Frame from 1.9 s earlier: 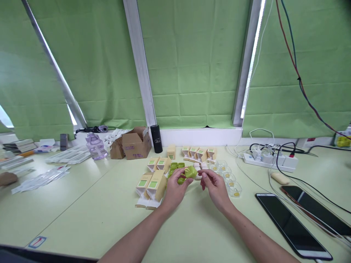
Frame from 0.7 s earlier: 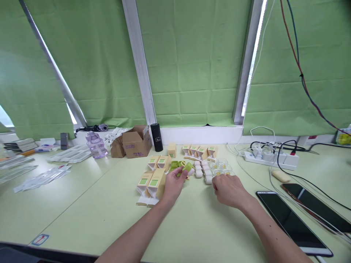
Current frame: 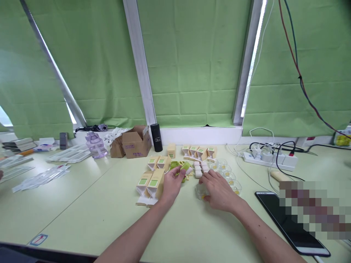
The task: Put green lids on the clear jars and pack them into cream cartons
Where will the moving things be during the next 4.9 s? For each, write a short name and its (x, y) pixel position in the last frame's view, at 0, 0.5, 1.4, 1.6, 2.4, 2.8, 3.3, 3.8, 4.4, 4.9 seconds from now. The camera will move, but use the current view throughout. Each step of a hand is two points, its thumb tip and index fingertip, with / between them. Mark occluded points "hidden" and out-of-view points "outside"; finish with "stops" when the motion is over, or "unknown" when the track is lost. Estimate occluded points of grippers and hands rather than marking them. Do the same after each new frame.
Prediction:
green lid: (186, 166) (184, 166) (183, 165) (183, 165) (185, 166) (188, 167) (190, 169) stops
clear jar: (201, 191) (200, 174) (200, 170) (198, 171) (196, 175) stops
left hand: (186, 168)/(184, 166) (184, 166)/(184, 165) (183, 166)/(184, 166) (183, 166)/(184, 166) (185, 168)/(185, 165) (188, 169)/(187, 166) (190, 172)/(189, 168) (191, 171)/(188, 167) (192, 172)/(189, 167) (195, 173)/(192, 167)
right hand: (208, 198)/(201, 186) (199, 182)/(198, 170) (204, 172)/(205, 165) (201, 174)/(203, 166) (195, 179)/(201, 167) stops

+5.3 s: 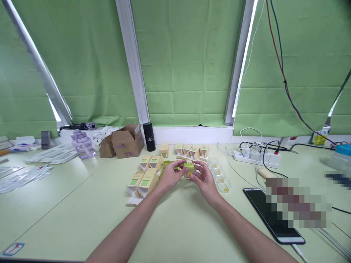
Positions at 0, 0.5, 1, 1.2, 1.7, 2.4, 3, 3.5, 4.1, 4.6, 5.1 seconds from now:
green lid: (189, 167) (190, 168) (191, 169) (191, 169) (190, 169) (187, 172) (186, 182) (186, 185) stops
clear jar: (189, 173) (190, 173) (191, 174) (191, 174) (190, 174) (187, 176) (187, 188) (186, 192) stops
left hand: (190, 168)/(188, 162) (184, 172)/(184, 164) (188, 177)/(186, 164) (189, 177)/(188, 166) (188, 177)/(185, 163) (189, 179)/(186, 165) (187, 190)/(188, 179) (187, 194)/(189, 184) (176, 163)/(179, 157) (184, 162)/(182, 158) (176, 154)/(179, 148)
right hand: (190, 175)/(194, 163) (195, 172)/(195, 164) (197, 171)/(195, 164) (196, 172)/(194, 165) (196, 172)/(195, 163) (189, 178)/(194, 164) (197, 174)/(198, 165) stops

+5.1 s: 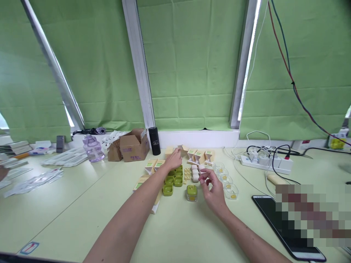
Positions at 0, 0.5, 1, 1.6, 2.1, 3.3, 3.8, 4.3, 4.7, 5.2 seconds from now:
cream carton with green label: (183, 150) (181, 142) (193, 161) (201, 166) (200, 169) (181, 167) (185, 170) (187, 171) (187, 171) (189, 170)
left hand: (181, 158)/(184, 151) (178, 167)/(182, 153) (182, 204)/(192, 185) (182, 189)/(186, 179) (193, 177)/(191, 163) (182, 175)/(178, 163) (181, 172)/(175, 160) (183, 172)/(178, 164) (183, 172)/(180, 166) (187, 180)/(186, 168)
right hand: (202, 179)/(200, 172) (201, 176)/(200, 171) (202, 169)/(199, 165) (201, 171)/(200, 165) (199, 176)/(200, 168) (202, 178)/(201, 168) (200, 179)/(198, 169) (198, 182)/(194, 171) (198, 181)/(193, 173) (199, 179)/(196, 170)

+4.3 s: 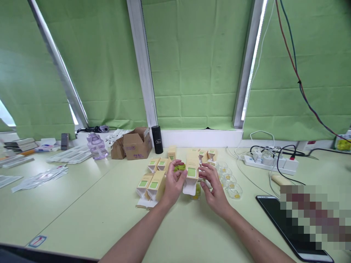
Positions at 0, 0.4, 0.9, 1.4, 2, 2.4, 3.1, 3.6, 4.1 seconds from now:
left hand: (187, 169)/(182, 163) (187, 170)/(184, 164) (191, 178)/(190, 166) (193, 178)/(191, 168) (193, 176)/(193, 169) (194, 177)/(193, 169) (195, 179)/(194, 169) (201, 197)/(195, 164) (197, 184)/(193, 166)

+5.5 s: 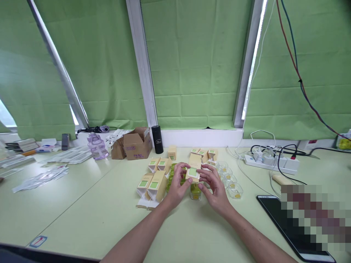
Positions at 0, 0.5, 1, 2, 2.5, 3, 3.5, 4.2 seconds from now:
cream carton with green label: (194, 170) (195, 170) (195, 170) (195, 170) (193, 164) (192, 164) (186, 167) (184, 172)
left hand: (193, 178)/(190, 169) (195, 181)/(191, 169) (195, 180)/(191, 169) (195, 178)/(191, 171) (193, 177)/(190, 167) (190, 175)/(187, 163) (188, 169)/(183, 165) (186, 175)/(183, 165)
right hand: (199, 182)/(197, 173) (199, 181)/(198, 171) (200, 180)/(198, 171) (200, 179)/(198, 173) (198, 181)/(195, 173) (200, 183)/(199, 166) (198, 186)/(192, 173) (202, 191)/(198, 183)

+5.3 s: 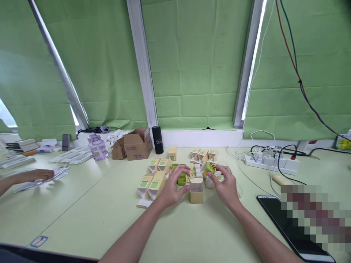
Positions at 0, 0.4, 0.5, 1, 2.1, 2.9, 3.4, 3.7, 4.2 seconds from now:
green lid: (210, 168) (211, 167) (211, 167) (208, 167) (202, 172) (197, 180) (195, 185) (195, 187) (195, 188)
clear jar: (208, 174) (209, 173) (209, 173) (205, 172) (200, 176) (196, 186) (195, 190) hidden hidden
left hand: (192, 186)/(192, 178) (191, 186)/(195, 187) (191, 184)/(195, 183) (190, 180)/(192, 173) (185, 186)/(191, 170) stops
right hand: (209, 171)/(211, 165) (210, 170)/(211, 164) (210, 170)/(212, 164) (209, 172)/(209, 164) (204, 177)/(201, 168) (200, 187)/(196, 178) (198, 191)/(195, 184) (198, 185)/(194, 187) (197, 184)/(195, 187)

